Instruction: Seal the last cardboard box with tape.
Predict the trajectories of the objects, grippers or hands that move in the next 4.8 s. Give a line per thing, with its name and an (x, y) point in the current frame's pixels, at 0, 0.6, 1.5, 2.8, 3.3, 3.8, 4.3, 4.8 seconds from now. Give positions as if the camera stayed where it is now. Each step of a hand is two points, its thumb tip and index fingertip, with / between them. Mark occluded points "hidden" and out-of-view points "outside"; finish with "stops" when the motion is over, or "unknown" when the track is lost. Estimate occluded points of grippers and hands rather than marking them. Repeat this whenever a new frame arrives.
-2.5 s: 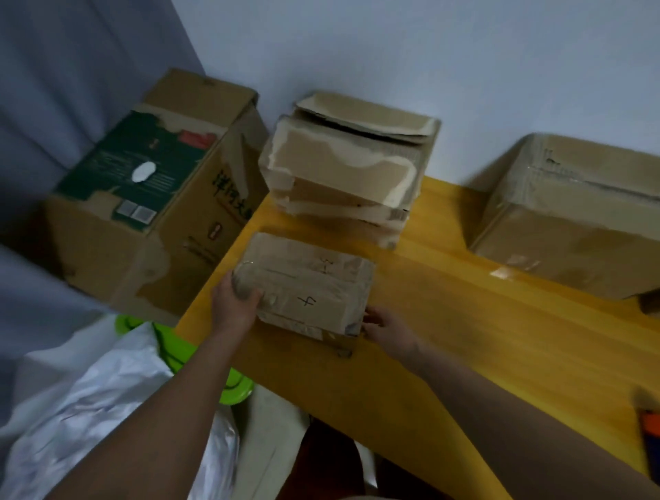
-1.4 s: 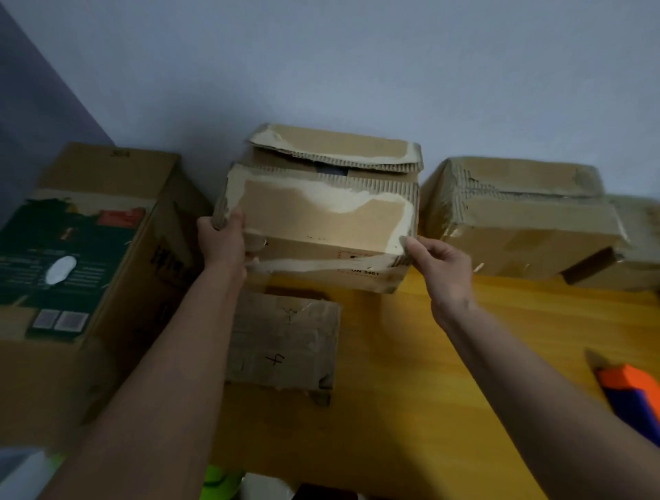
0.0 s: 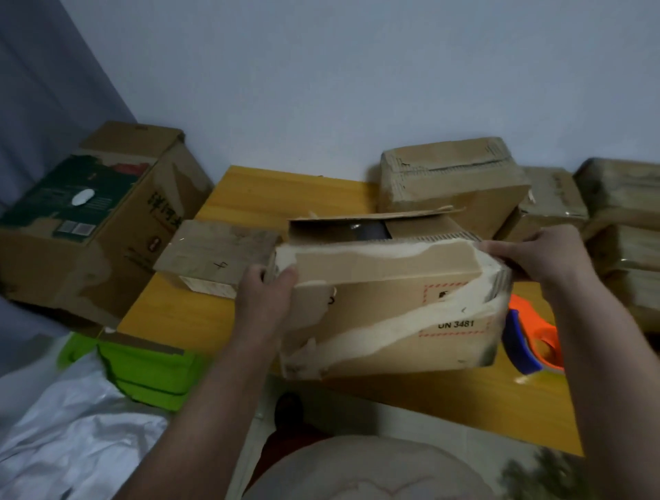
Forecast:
small cardboard box marked 4: (219, 260) (219, 260) (246, 220) (312, 180) stops
large cardboard box with torn pale flaps: (390, 294) (418, 257) (403, 240) (412, 263) (419, 282) (420, 286) (427, 282) (441, 283)
orange and blue tape dispenser: (532, 338) (532, 338) (532, 338) (532, 338) (532, 338) (532, 338) (532, 338) (544, 346)
left hand: (290, 262)/(281, 273) (347, 268)/(340, 264) (247, 248)/(246, 232) (372, 257)/(353, 225) (406, 359)/(411, 275) (408, 338)/(391, 260) (420, 349)/(435, 273) (450, 354)/(449, 271)
right hand: (473, 246)/(497, 258) (499, 291)/(507, 292) (271, 269)/(260, 244) (472, 257)/(487, 254) (440, 250)/(452, 225) (420, 252)/(426, 226) (487, 242)/(488, 222) (527, 360)/(531, 359)

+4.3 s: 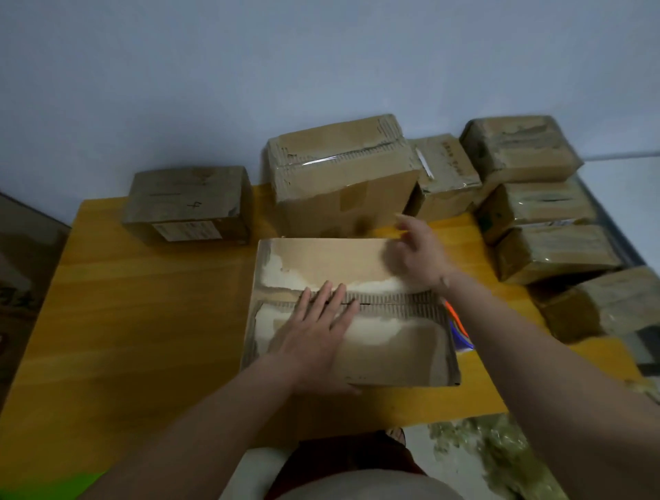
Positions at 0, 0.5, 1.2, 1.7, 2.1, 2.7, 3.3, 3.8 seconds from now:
large cardboard box with torn pale flaps: (351, 311) (366, 308) (372, 317) stops
orange and blue tape dispenser: (459, 332) (480, 317) (416, 262) (380, 278) (381, 273) (375, 275) (363, 284) (346, 289)
left hand: (362, 390)/(357, 297) (392, 383)/(370, 290) (383, 363)/(356, 287) (308, 272)/(316, 273) (319, 257)/(327, 259) (312, 255)/(322, 262) (232, 291)/(249, 297) (242, 298)/(251, 300)
right hand: (399, 245)/(395, 221) (459, 340)/(461, 336) (431, 210)/(438, 255) (396, 224)/(383, 262) (375, 264)/(375, 270) (374, 283)/(363, 279) (347, 293)/(351, 286) (334, 294)/(344, 286)

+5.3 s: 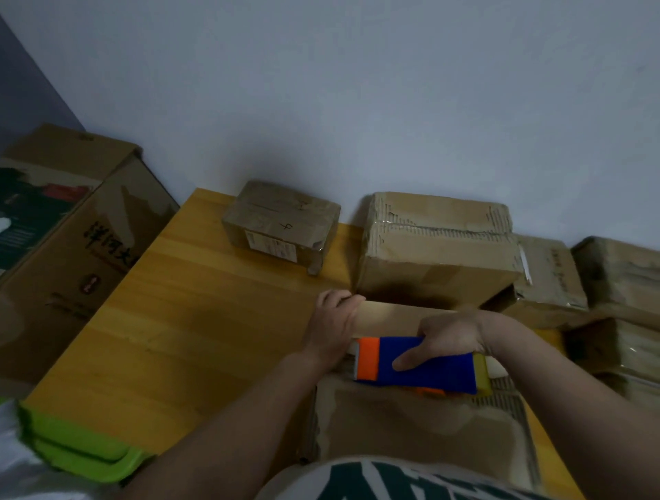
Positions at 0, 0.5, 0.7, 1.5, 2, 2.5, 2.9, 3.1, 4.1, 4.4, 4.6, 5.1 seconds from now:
large cardboard box with torn pale flaps: (423, 397) (424, 391) (419, 398) (422, 401) (415, 398) (402, 395) (409, 399) (415, 404) (420, 408) (418, 407) stops
orange and blue tape dispenser: (421, 364) (485, 370) (487, 378) (493, 385) (565, 407) (556, 416) (627, 446) (607, 447) (624, 454) (590, 446) (595, 448) (563, 445)
left hand: (352, 304)/(361, 296) (352, 304)/(358, 297) (353, 308)/(356, 299) (400, 335)/(382, 301) (399, 337)/(385, 298) (466, 352)/(453, 316) (465, 356)/(453, 318) (480, 364)/(464, 321) (523, 390)/(508, 339) (528, 418)/(501, 351) (529, 420)/(499, 349) outside/(510, 405)
right hand: (391, 366)/(410, 359) (466, 383)/(472, 363) (464, 390)/(472, 371) (471, 394)/(481, 381) (554, 423)/(550, 403) (550, 433)/(541, 411) (624, 463)/(602, 437) (611, 466)/(588, 444) (617, 473)/(605, 450) (574, 458)/(585, 433) (571, 439)/(610, 451) (553, 465)/(573, 455)

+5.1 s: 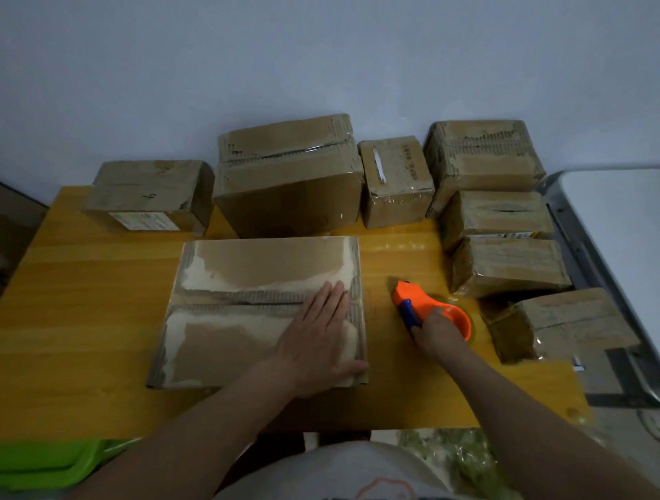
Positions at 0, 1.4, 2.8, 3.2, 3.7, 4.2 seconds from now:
large cardboard box with torn pale flaps: (263, 312) (266, 313) (264, 315) (267, 312) (259, 312) (250, 307)
left hand: (370, 363)/(348, 289) (203, 334)/(183, 286) (205, 328)/(182, 282) (208, 318)/(180, 279) (360, 376)/(348, 291) (362, 339)/(345, 275)
right hand: (419, 329)/(438, 316) (281, 317)/(329, 283) (237, 334)/(267, 293) (315, 309)/(343, 290) (381, 307)/(381, 317) (411, 346)/(428, 338)

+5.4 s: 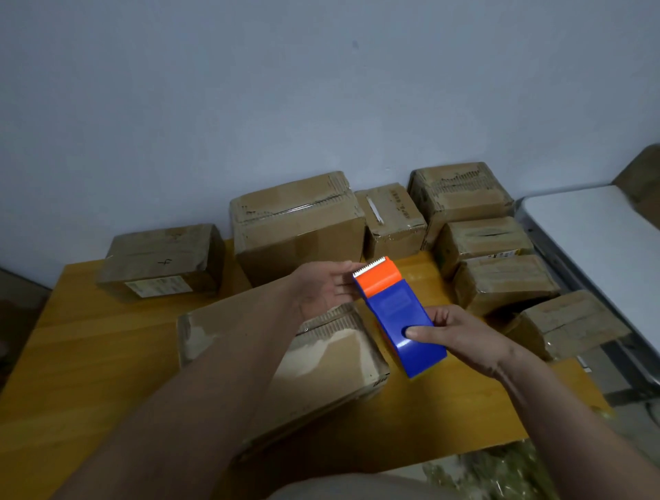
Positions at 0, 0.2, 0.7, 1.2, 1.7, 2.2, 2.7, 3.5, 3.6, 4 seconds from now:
orange and blue tape dispenser: (400, 316) (399, 314) (386, 312) (395, 336) (376, 311) (374, 311) (376, 313) (411, 379) stops
left hand: (352, 264)/(366, 270) (362, 273)/(363, 273) (347, 267)/(347, 268) (329, 252)/(326, 250) (328, 247)/(330, 249) (328, 254)/(316, 258) (320, 278)/(335, 253) (343, 314)/(353, 286) (354, 339)/(367, 311) (354, 341)/(363, 310)
right hand: (405, 333)/(394, 330) (405, 330)/(392, 325) (384, 315)/(377, 322) (385, 330)/(387, 344) (359, 299)/(371, 319) (356, 299)/(368, 317) (356, 299)/(366, 320) (394, 367)/(413, 396) (397, 368)/(410, 399) (397, 368)/(406, 398)

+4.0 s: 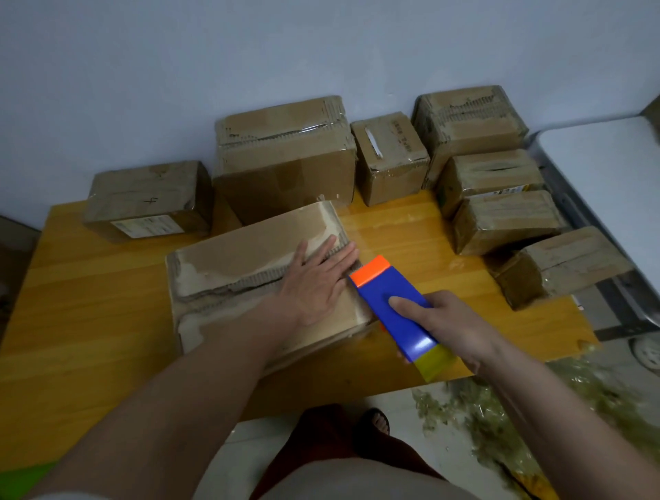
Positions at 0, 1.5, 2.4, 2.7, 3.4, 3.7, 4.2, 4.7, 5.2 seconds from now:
large cardboard box with torn pale flaps: (268, 287) (270, 291) (272, 288) (269, 289) (256, 299) (253, 298) (260, 305) stops
orange and blue tape dispenser: (400, 314) (422, 379) (448, 297) stops
left hand: (347, 277)/(357, 247) (387, 306)/(363, 255) (378, 314)/(339, 257) (379, 307)/(340, 256) (351, 332)/(332, 277) (334, 316)/(332, 281) (321, 309)/(317, 268) (325, 302)/(321, 270) (324, 301)/(321, 268)
right hand: (387, 301)/(396, 330) (404, 364)/(418, 384) (435, 315)/(454, 304) (393, 307)/(381, 297) (365, 279)/(357, 269) (335, 276)/(343, 255) (334, 255)/(338, 241) (343, 238)/(346, 224) (319, 235)/(331, 229)

